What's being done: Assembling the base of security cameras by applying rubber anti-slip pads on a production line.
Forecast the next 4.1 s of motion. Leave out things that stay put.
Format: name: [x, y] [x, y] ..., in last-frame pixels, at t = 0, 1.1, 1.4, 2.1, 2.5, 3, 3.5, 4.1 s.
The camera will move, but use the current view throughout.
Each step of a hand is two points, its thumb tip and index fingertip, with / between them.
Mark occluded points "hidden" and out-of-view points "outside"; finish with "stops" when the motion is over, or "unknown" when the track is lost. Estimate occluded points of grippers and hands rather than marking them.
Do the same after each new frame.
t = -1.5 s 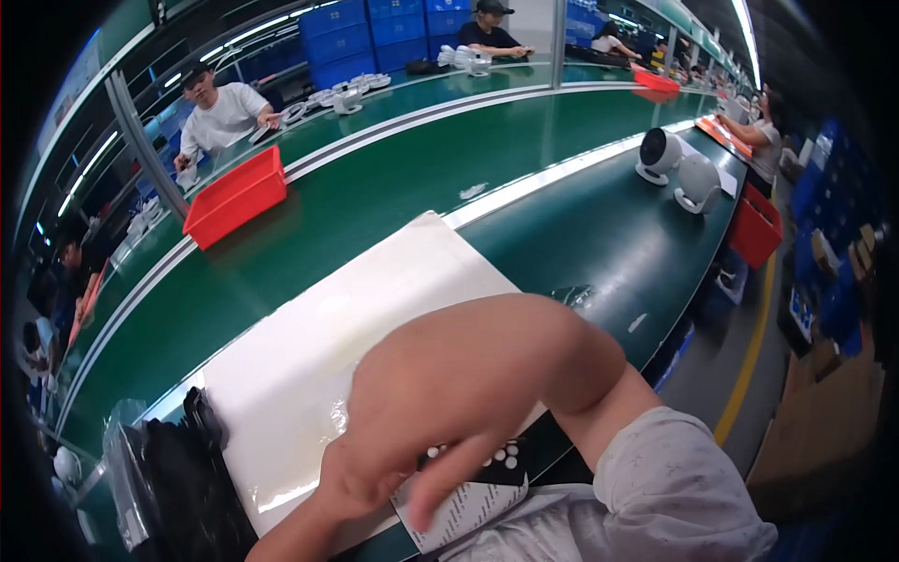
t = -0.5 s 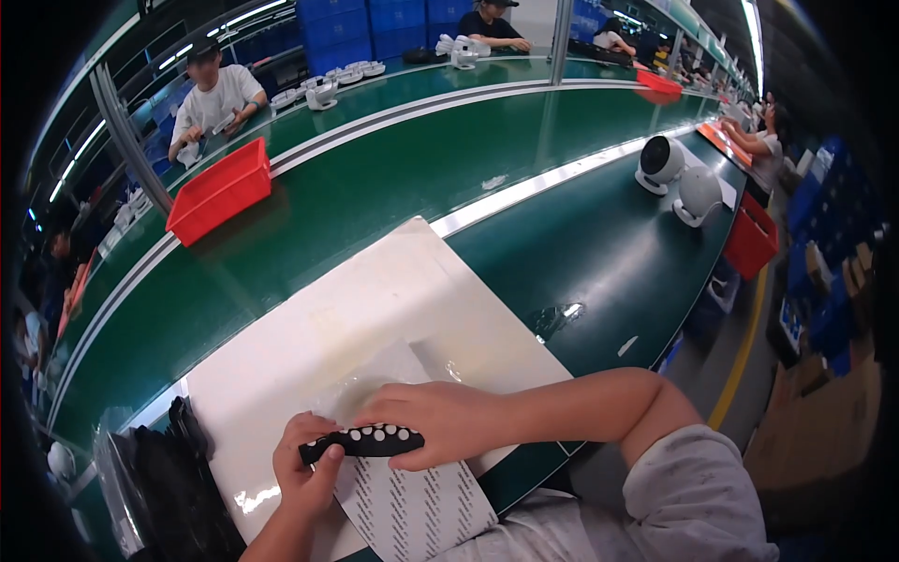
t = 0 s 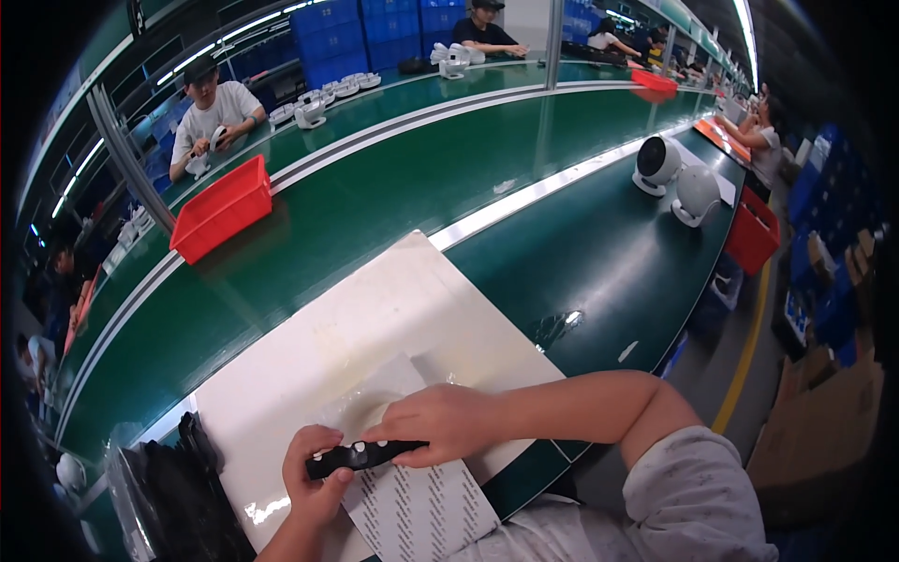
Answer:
left hand: [351, 468]/[335, 448] [360, 464]/[342, 441] [364, 465]/[343, 444] [371, 459]/[349, 441] [367, 456]/[350, 446] [365, 456]/[347, 446] [363, 462]/[352, 459] [366, 462]/[352, 459]
right hand: [403, 459]/[368, 437] [402, 462]/[374, 433] [406, 458]/[378, 429] [420, 437]/[391, 417] [415, 440]/[392, 418] [419, 443]/[395, 421] stops

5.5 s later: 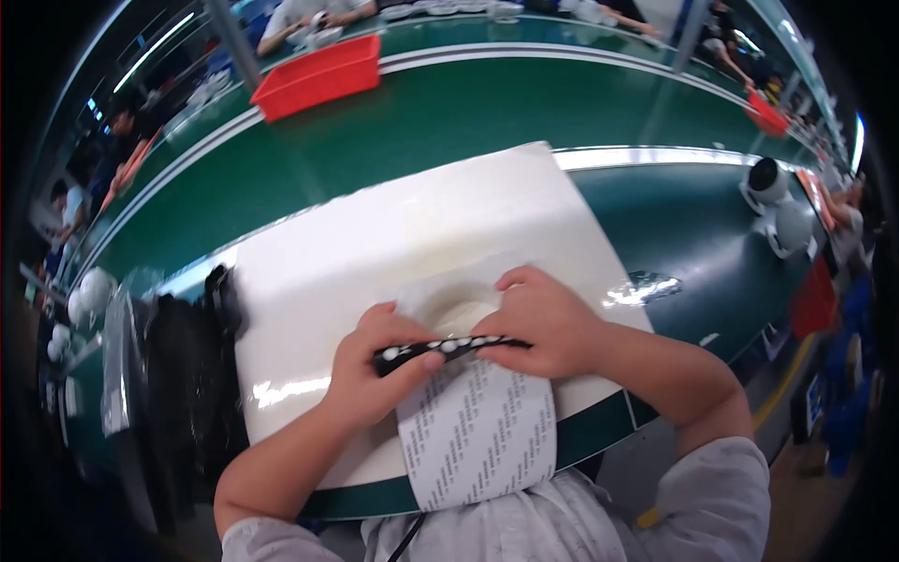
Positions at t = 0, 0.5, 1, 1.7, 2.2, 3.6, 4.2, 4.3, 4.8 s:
left hand: [435, 361]/[429, 345] [418, 360]/[411, 350] [394, 341]/[405, 339] stops
right hand: [488, 357]/[478, 341] [475, 359]/[468, 341] stops

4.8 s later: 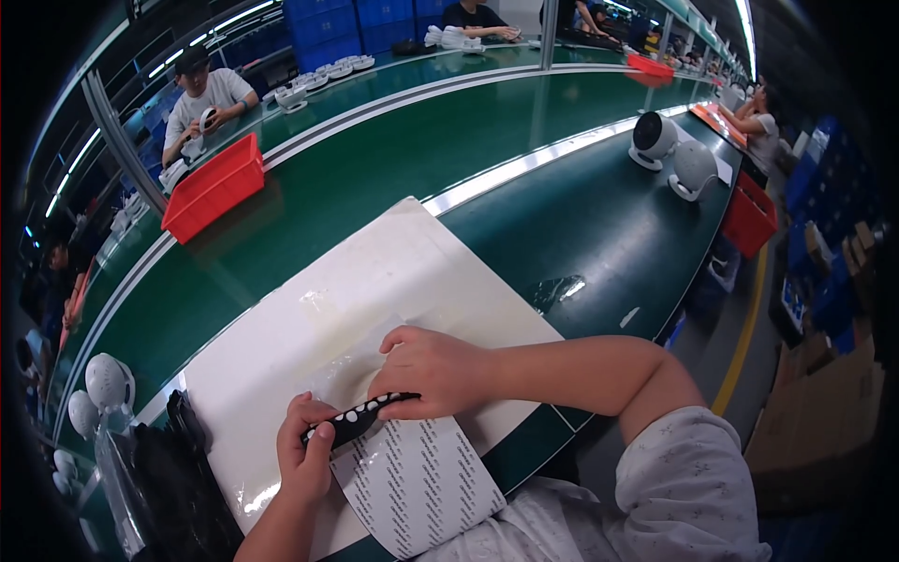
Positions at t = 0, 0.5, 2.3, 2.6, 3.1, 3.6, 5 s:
sheet of black rubber pads with white backing: [407, 469] [408, 470] [408, 471] [408, 471] [408, 470] [409, 466] [338, 533]
white round security camera: [108, 381] [108, 381] [108, 381] [108, 381] [108, 381] [108, 381] [181, 294]
left hand: [329, 425]/[333, 419] [329, 425]/[334, 419] [330, 425]/[335, 419] [330, 425]/[333, 419] [330, 424]/[335, 418] [346, 423]/[347, 419] [323, 537]/[309, 520]
right hand: [390, 418]/[382, 399] [390, 419]/[382, 400] [390, 419]/[382, 400] [390, 420]/[382, 401] [391, 419]/[383, 400] [406, 414]/[392, 396] [204, 345]/[210, 312]

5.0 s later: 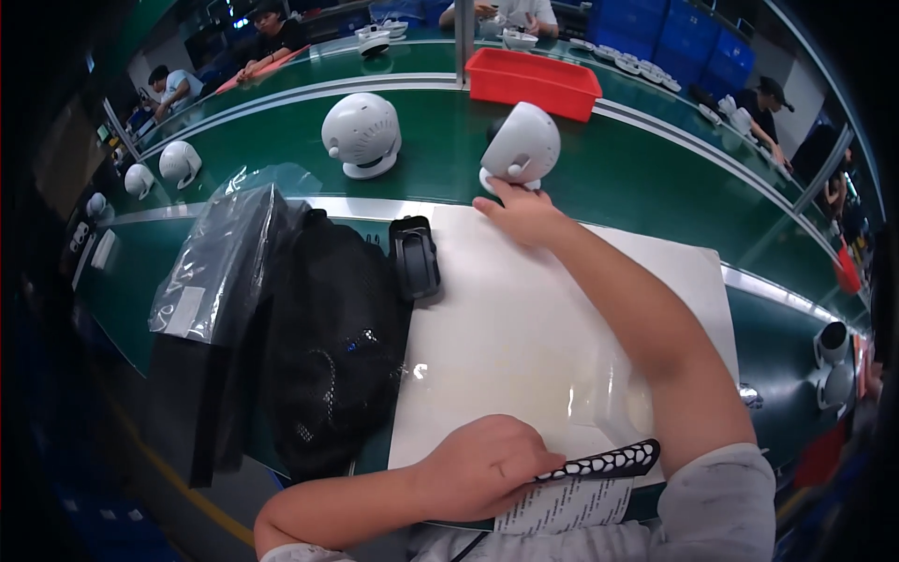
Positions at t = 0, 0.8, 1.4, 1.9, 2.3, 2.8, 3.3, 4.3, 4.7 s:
sheet of black rubber pads with white backing: [579, 485] [611, 504] [629, 484] [628, 480] [631, 477] [637, 481] [666, 475] [651, 470] [649, 468]
white round security camera: [521, 146] [721, 408] [674, 378] stops
small round black rubber pad: hidden hidden hidden hidden hidden hidden [734, 351] [717, 330] [717, 330]
small round black rubber pad: hidden hidden hidden hidden hidden [657, 473] [749, 322] [756, 324] [704, 283]
small round black rubber pad: hidden hidden hidden hidden hidden [717, 486] [799, 311] [822, 311] [753, 272]
left hand: [533, 478]/[560, 459] [561, 502]/[596, 484] [605, 487]/[611, 457] [600, 486]/[602, 472] [604, 482]/[599, 476] [617, 488]/[618, 476] [631, 485]/[656, 464] [607, 473]/[628, 458] [608, 469]/[628, 452]
right hand: [478, 202]/[494, 179] [764, 385]/[749, 370] [640, 498]/[669, 457] [649, 479]/[664, 456] [657, 475]/[668, 470] [662, 495]/[692, 488] [745, 366]/[801, 308] [750, 359]/[806, 302] [724, 350]/[750, 272]

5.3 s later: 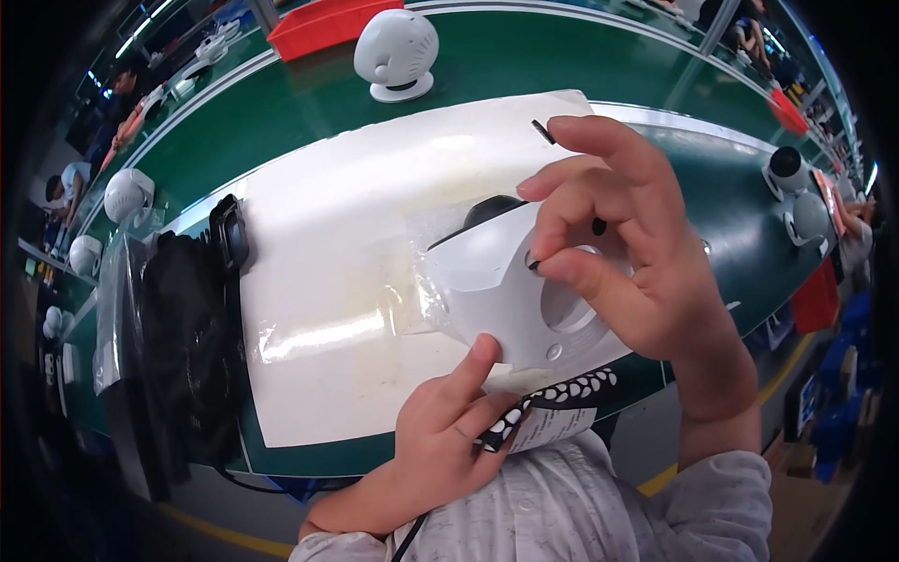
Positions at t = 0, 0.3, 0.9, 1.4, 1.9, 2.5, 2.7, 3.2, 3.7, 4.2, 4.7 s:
sheet of black rubber pads with white backing: [553, 409] [552, 408] [547, 412] [542, 415] [514, 425] [556, 411] [556, 410] [552, 413] [510, 425] [486, 444] [507, 459]
white round security camera: [517, 285] [512, 278] [520, 270] [527, 264] [530, 266] [533, 264] [529, 264] [529, 264] [479, 132] [508, 39] [508, 39]
white round security camera: [396, 53] [396, 53] [396, 53] [396, 53] [396, 53] [396, 53] [396, 53] [396, 53] [396, 53] [396, 53] [620, 20]
small round black rubber pad: [535, 264] [535, 257] [530, 227] [530, 227] [530, 227] [530, 227] [530, 227] [530, 227] [435, 121] hidden hidden
small round black rubber pad: [542, 132] [572, 213] [552, 343] [548, 337] [548, 337] [548, 337] [548, 337] [548, 337] [421, 183] hidden hidden
small round black rubber pad: hidden hidden hidden hidden hidden [630, 298] [607, 305] [602, 302] [515, 205] hidden hidden
left hand: [497, 412]/[505, 394] [504, 418]/[511, 397] [513, 410]/[510, 397] [524, 419]/[508, 405] [533, 432]/[508, 413] [527, 424]/[486, 414] [524, 420]/[484, 410] [518, 422]/[485, 415] [467, 430]/[446, 369] [449, 458]/[449, 414] [469, 480]/[469, 432]
right hand: [555, 270]/[548, 126] [575, 291]/[579, 219] [565, 347]/[572, 338] [569, 445]/[578, 389] [552, 423]/[549, 414] [623, 310]/[634, 294] [609, 310]/[609, 298] [613, 337]/[619, 305] [531, 150]/[524, 124] [487, 89]/[501, 74] [608, 65]/[612, 52]

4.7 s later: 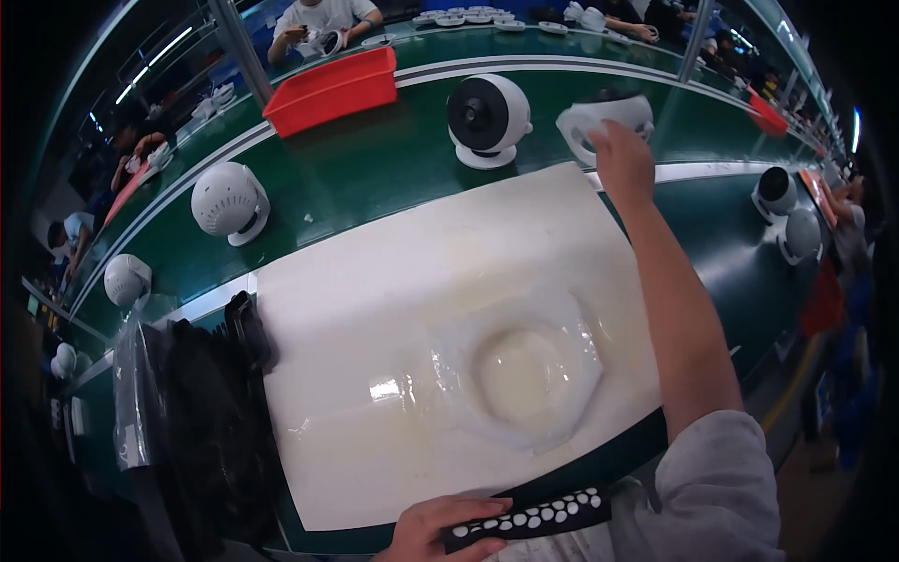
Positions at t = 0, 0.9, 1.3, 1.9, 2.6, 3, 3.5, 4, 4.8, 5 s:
sheet of black rubber pads with white backing: [531, 524] [491, 498] [470, 492] [473, 487] [491, 487] [504, 492] [512, 498] [509, 489] [552, 479] [551, 481]
white round security camera: [607, 124] [485, 385] [485, 385] [485, 385] [485, 385] [485, 385] [485, 385] [485, 385] [521, 374] [519, 375]
small round black rubber pad: hidden hidden hidden [549, 444] [589, 476] [617, 473] [608, 476] [625, 436] [654, 334] [602, 420]
small round black rubber pad: hidden hidden hidden hidden hidden [560, 468] [570, 470] [580, 427] [593, 323] [559, 343]
left hand: [499, 545]/[496, 506] [454, 499]/[446, 488] [436, 494]/[423, 485] [431, 486]/[421, 479] [449, 481]/[442, 487] [465, 487]/[454, 490] [473, 495]/[461, 497] [466, 485]/[456, 482] [518, 476]/[508, 468] [519, 479]/[510, 469]
right hand: [593, 142]/[596, 129] [529, 497]/[544, 465] [520, 483]/[534, 463] [525, 486]/[538, 464] [545, 482]/[565, 483] [552, 484]/[578, 483] [554, 476]/[589, 481] [582, 514]/[599, 508] [602, 344]/[634, 337] [592, 396]/[573, 388]

